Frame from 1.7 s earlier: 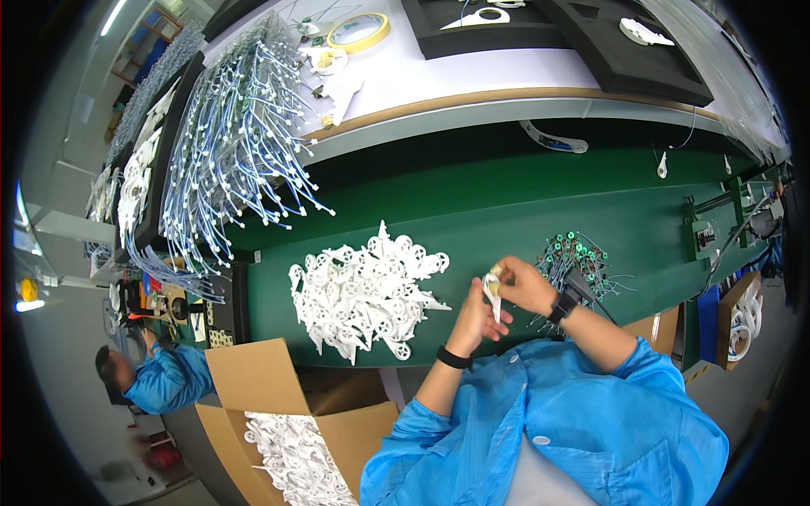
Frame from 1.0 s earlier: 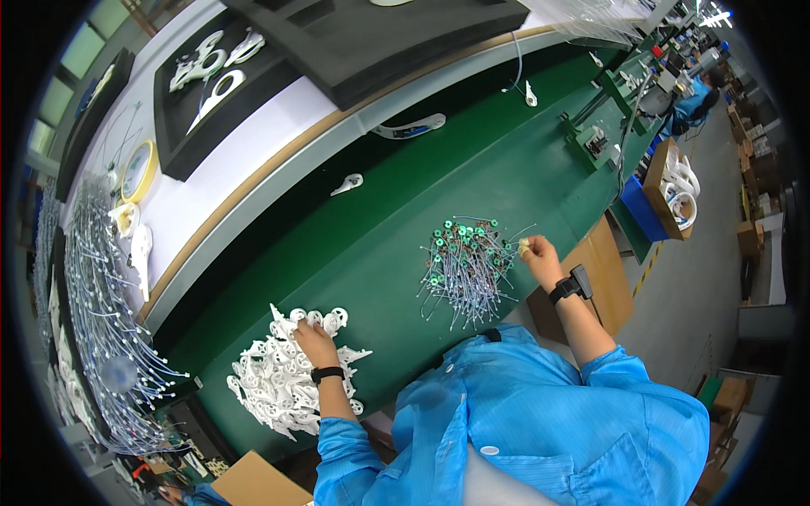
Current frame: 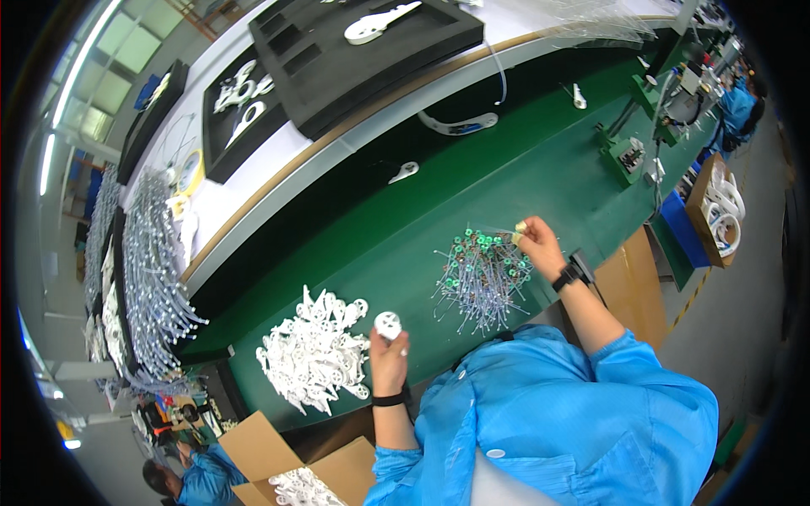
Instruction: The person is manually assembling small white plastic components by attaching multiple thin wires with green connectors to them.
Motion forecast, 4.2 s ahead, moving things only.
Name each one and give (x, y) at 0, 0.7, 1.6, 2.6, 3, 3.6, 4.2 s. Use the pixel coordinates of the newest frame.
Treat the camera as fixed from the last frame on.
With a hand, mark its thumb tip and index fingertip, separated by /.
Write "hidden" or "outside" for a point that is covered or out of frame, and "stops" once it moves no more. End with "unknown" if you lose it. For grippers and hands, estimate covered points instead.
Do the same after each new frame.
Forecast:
white plastic part: (387, 325) (389, 344) (386, 342) (396, 353) (384, 351) (349, 348) (408, 175)
thin wire with green connector: (499, 231) (439, 323) (374, 348) (378, 368) (390, 345) (346, 372) (411, 162)
left hand: (404, 335)/(389, 320) (435, 325)/(411, 309) (444, 329)/(424, 303) (450, 331)/(433, 317) (437, 324)/(435, 315) (434, 329)/(427, 322) (361, 315)/(344, 302)
right hand: (516, 238)/(518, 230) (484, 310)/(480, 293) (443, 320)/(442, 307) (457, 315)/(447, 310) (453, 303)/(443, 293) (431, 316)/(423, 313) (427, 231)/(437, 220)

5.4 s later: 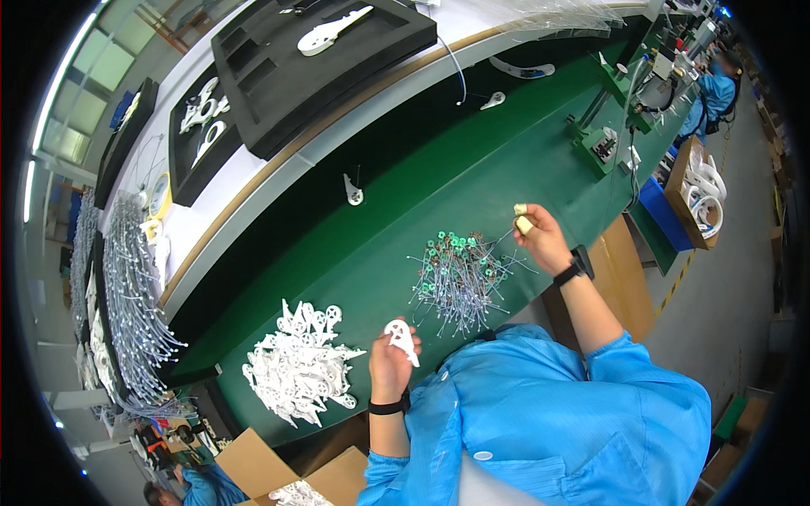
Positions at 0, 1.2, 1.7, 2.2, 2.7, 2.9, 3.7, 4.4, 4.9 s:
white plastic part: (401, 338) (419, 315) (416, 319) (417, 323) (404, 333) (399, 339) (379, 183) stops
white plastic part: hidden hidden hidden hidden hidden hidden (338, 311) (367, 317) (414, 318)
thin wire with green connector: (504, 235) (393, 334) (418, 318) (395, 361) (402, 326) (394, 332) (363, 185) stops
left hand: (386, 334)/(401, 320) (426, 339)/(402, 302) (406, 339)/(408, 304) (419, 344)/(417, 316) (361, 348)/(409, 331) (358, 354)/(404, 343) (347, 320)/(330, 309) (372, 319)/(362, 310) (396, 325)/(419, 301)
right hand: (520, 223)/(516, 212) (431, 330)/(423, 316) (432, 327)/(421, 321) (433, 332)/(426, 329) (420, 335)/(407, 321) (402, 349)/(390, 333) (485, 214)/(492, 201) (509, 260)/(504, 253) (510, 259)/(519, 234)

